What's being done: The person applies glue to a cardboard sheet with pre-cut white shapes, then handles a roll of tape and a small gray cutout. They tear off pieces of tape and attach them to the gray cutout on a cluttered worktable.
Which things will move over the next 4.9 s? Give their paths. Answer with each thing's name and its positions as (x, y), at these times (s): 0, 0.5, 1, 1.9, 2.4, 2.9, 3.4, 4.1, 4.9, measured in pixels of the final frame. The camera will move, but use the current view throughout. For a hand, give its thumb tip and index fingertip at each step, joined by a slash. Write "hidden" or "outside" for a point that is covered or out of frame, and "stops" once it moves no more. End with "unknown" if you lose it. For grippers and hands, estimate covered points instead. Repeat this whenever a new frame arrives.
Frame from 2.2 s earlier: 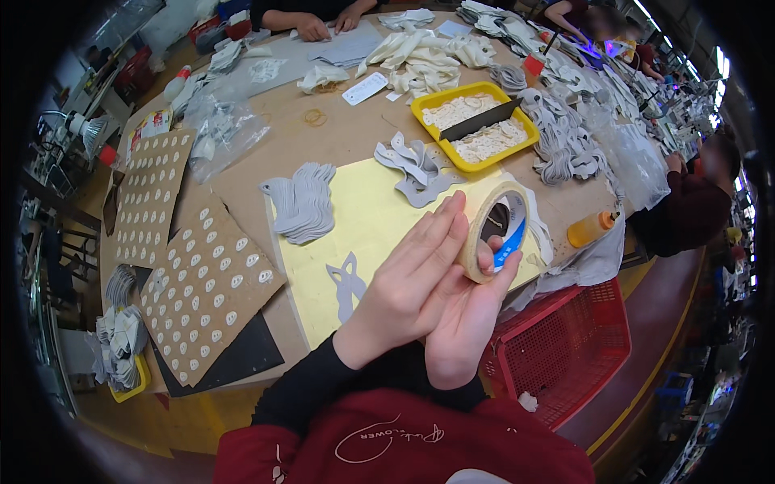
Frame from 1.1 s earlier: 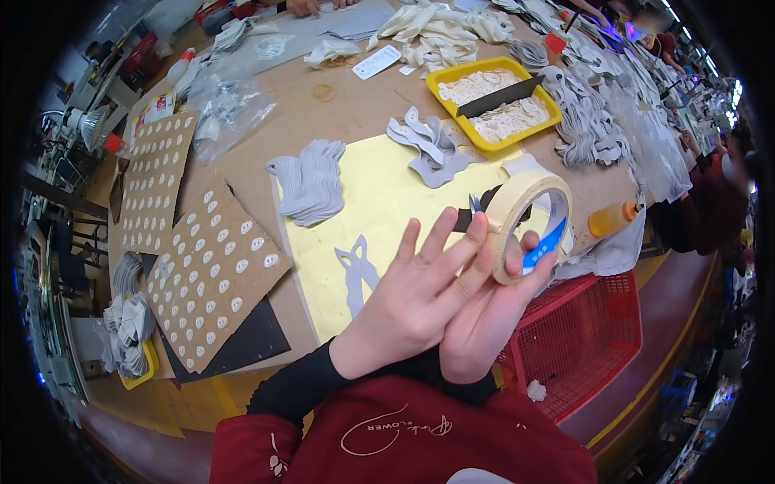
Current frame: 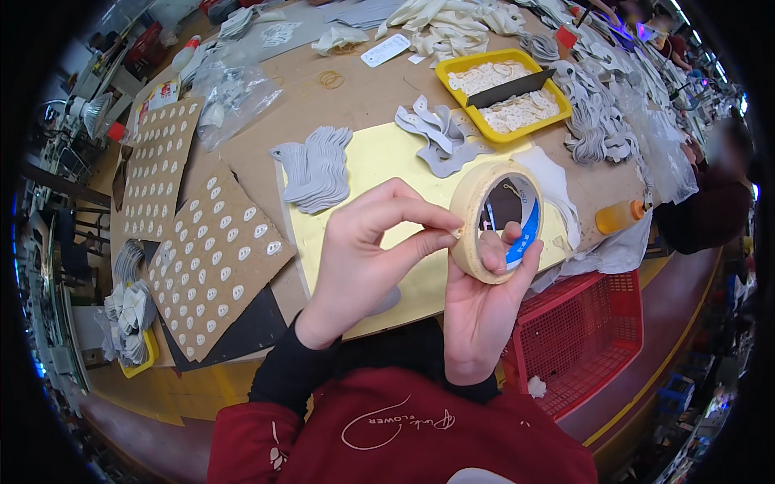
roll of masking tape: (496, 221) (474, 217) (509, 272) (508, 266) (506, 259) (509, 260) (509, 257) (518, 254) (555, 227)
left hand: (442, 239)/(457, 209) (413, 214)/(433, 192) (514, 252)/(533, 213) (514, 255)/(520, 242) (509, 248)/(517, 244) (523, 248)/(513, 239) (524, 259)/(516, 233) (523, 252)/(527, 225) (531, 237)/(537, 219)
right hand: (541, 245)/(519, 233) (501, 250)/(468, 218) (509, 269)/(531, 230) (524, 252)/(527, 240) (520, 255)/(525, 233) (521, 256)/(523, 233) (527, 249)/(523, 256) (540, 241)/(540, 231) (516, 220)/(514, 213)

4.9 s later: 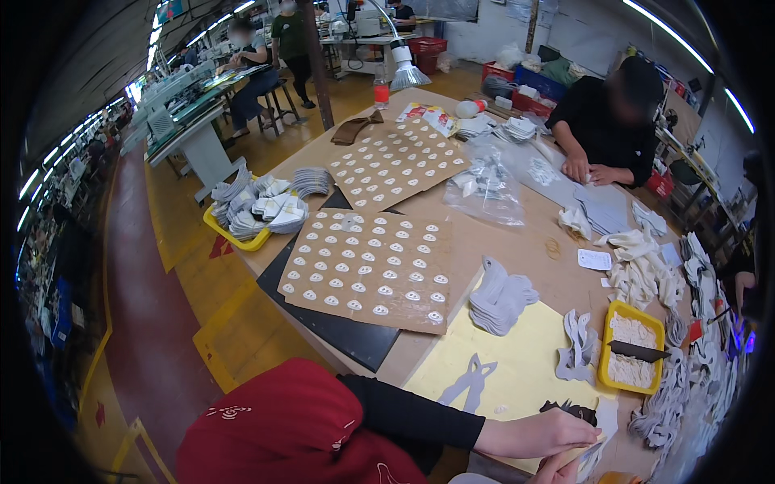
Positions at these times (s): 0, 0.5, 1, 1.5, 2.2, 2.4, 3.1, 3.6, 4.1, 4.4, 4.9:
roll of masking tape: (590, 453) (599, 428) (561, 427) (552, 434) (556, 430) (555, 428) (563, 428) (560, 432) (559, 427) (544, 430) (572, 443)
small piece of masking tape: hidden hidden hidden hidden hidden hidden hidden hidden hidden (558, 372) (487, 425)
left hand: (578, 446)/(588, 439) (583, 439)/(606, 424) (555, 415)/(576, 395) (536, 440)/(571, 409) (542, 422)/(554, 418) (542, 424)/(554, 421) (543, 424)/(556, 417) (536, 433)/(553, 431) (546, 425)/(553, 420) (552, 354)/(557, 353) (497, 416)/(507, 373)
right hand: (571, 434)/(573, 429) (577, 435)/(575, 431) (524, 426)/(531, 427) (514, 431)/(520, 435) (521, 426)/(527, 434) (527, 434)/(523, 441) (550, 432)/(524, 448) (551, 441)/(524, 449) (542, 429)/(526, 441) (538, 440)/(513, 443) (560, 442)/(582, 437)

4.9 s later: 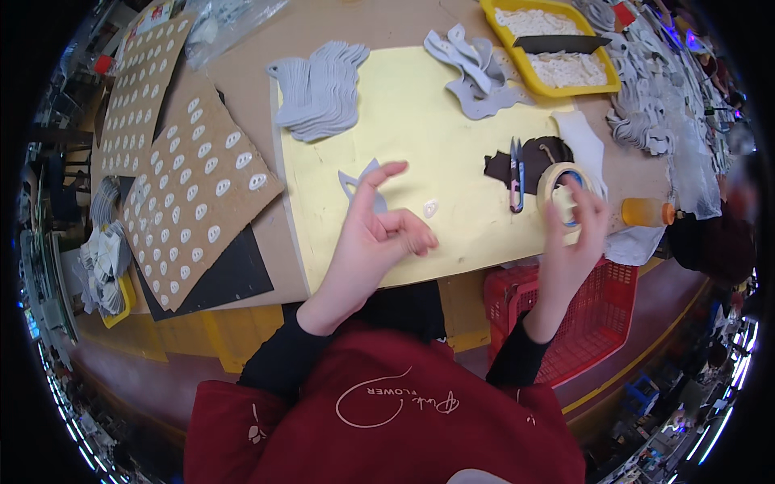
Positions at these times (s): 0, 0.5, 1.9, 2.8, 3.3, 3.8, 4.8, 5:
small piece of masking tape: (430, 250) (421, 277) (439, 207) (443, 204) (455, 197) (456, 201) (461, 216) (463, 212)
left hand: (430, 233)/(401, 165) (415, 295)/(414, 227) (422, 243)/(430, 215) (422, 237)/(431, 213) (423, 237)/(430, 214) (429, 226)/(428, 202) (432, 214)/(436, 205) (432, 209)/(436, 190)
right hand: (545, 204)/(570, 185) (437, 285)/(436, 267) (449, 212)/(450, 205) (454, 207)/(454, 201) (468, 199)/(468, 192) (467, 204)/(467, 197) (468, 222)/(469, 210) (468, 220)/(472, 205)

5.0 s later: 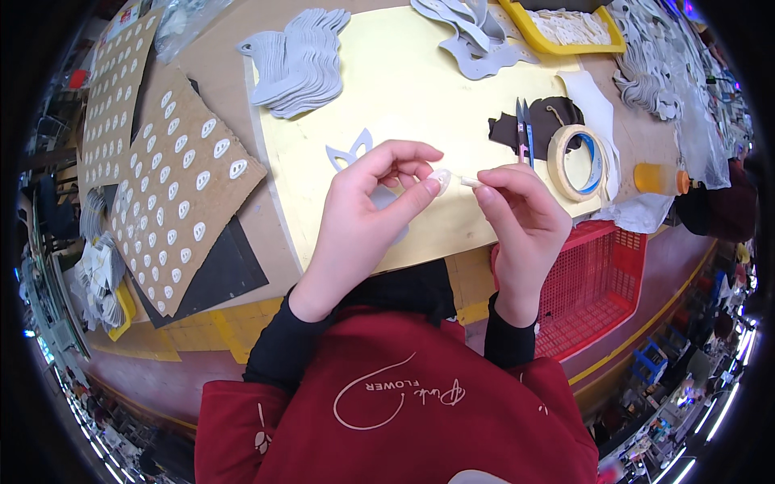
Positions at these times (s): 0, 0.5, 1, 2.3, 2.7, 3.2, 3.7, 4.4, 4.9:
small white oval piece: (438, 183) (431, 190) (423, 188) (429, 204) (425, 205) stops
small piece of masking tape: (469, 183) (453, 198) (453, 185) (466, 189) (436, 201) (439, 197) (435, 196) (456, 206) (433, 201)
left hand: (433, 181)/(436, 160) (424, 196)/(416, 140) (409, 189)/(402, 144) (425, 213)/(412, 159) (419, 213)/(407, 162) (422, 210)/(404, 168) (421, 214)/(399, 179) (418, 216)/(395, 186) (420, 216)/(396, 185)
right hand: (475, 192)/(479, 175) (457, 205)/(462, 187) (459, 187)/(453, 188) (472, 199)/(466, 175) (448, 209)/(448, 191) (448, 200)/(437, 185) (445, 196)/(436, 188) (461, 191)/(460, 203) (443, 194)/(442, 189)

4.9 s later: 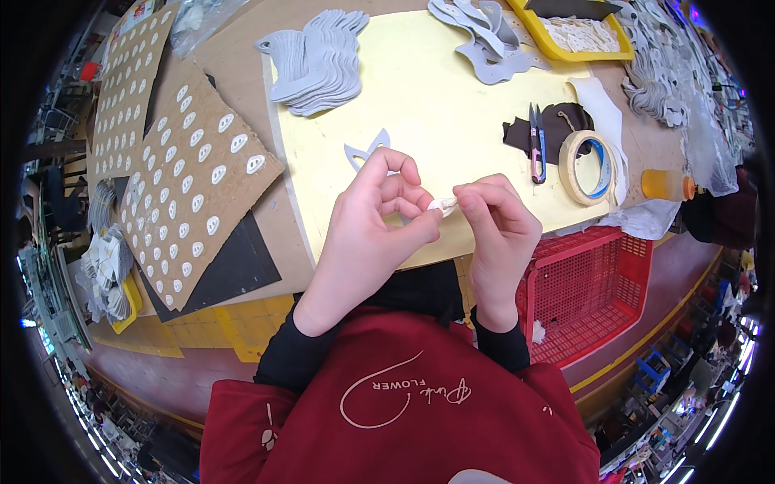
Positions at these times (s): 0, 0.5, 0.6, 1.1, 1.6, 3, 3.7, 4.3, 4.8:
gray fabric cutout: (367, 156) (367, 156) (367, 156) (367, 156) (367, 156) (382, 208) (387, 209) (400, 207) (400, 207)
small white oval piece: (441, 207) (437, 209) (427, 203) (402, 194) (416, 204) (419, 160) stops
small piece of masking tape: (449, 201) (488, 185) (504, 173) (480, 164) (480, 164) (480, 164) (480, 164) (451, 152) (417, 153)
left hand: (436, 215)/(413, 184) (429, 216)/(410, 185) (423, 208)/(402, 177) (396, 200)/(380, 164) (409, 213)/(399, 171) (372, 209)/(376, 181) (402, 205)/(409, 183) (410, 209)/(413, 196) (408, 204)/(411, 189)
right hand: (459, 194)/(458, 189) (490, 182)/(486, 172) (517, 171)/(508, 155) (502, 183)/(496, 161) (418, 213)/(413, 197) (409, 213)/(400, 189) (438, 191)/(438, 167) (458, 160)/(458, 150) (429, 155)/(427, 147)

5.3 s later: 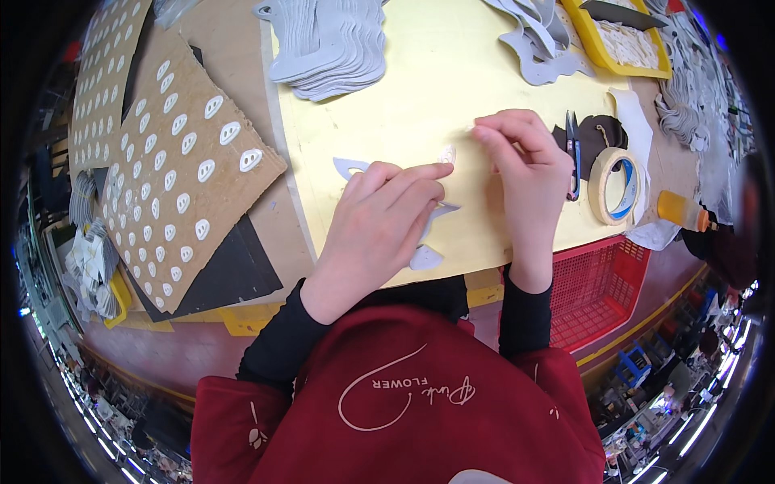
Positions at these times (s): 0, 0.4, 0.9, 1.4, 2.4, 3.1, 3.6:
gray fabric cutout: (429, 221) (429, 221) (429, 221) (429, 221) (402, 222) (443, 204) (444, 198)
small piece of masking tape: (470, 128) (495, 140) stops
left hand: (428, 207)/(435, 196) (428, 206)/(432, 196) (425, 205)/(432, 197) (424, 202)/(429, 194) (421, 194)/(422, 182) (426, 175)/(424, 163) (427, 178)/(420, 165)
right hand: (477, 135)/(479, 125) (502, 143)/(508, 128) (514, 166)/(508, 146) (476, 157)/(471, 121) (460, 196)/(466, 153) (469, 186)/(461, 174) (468, 179)/(456, 167)

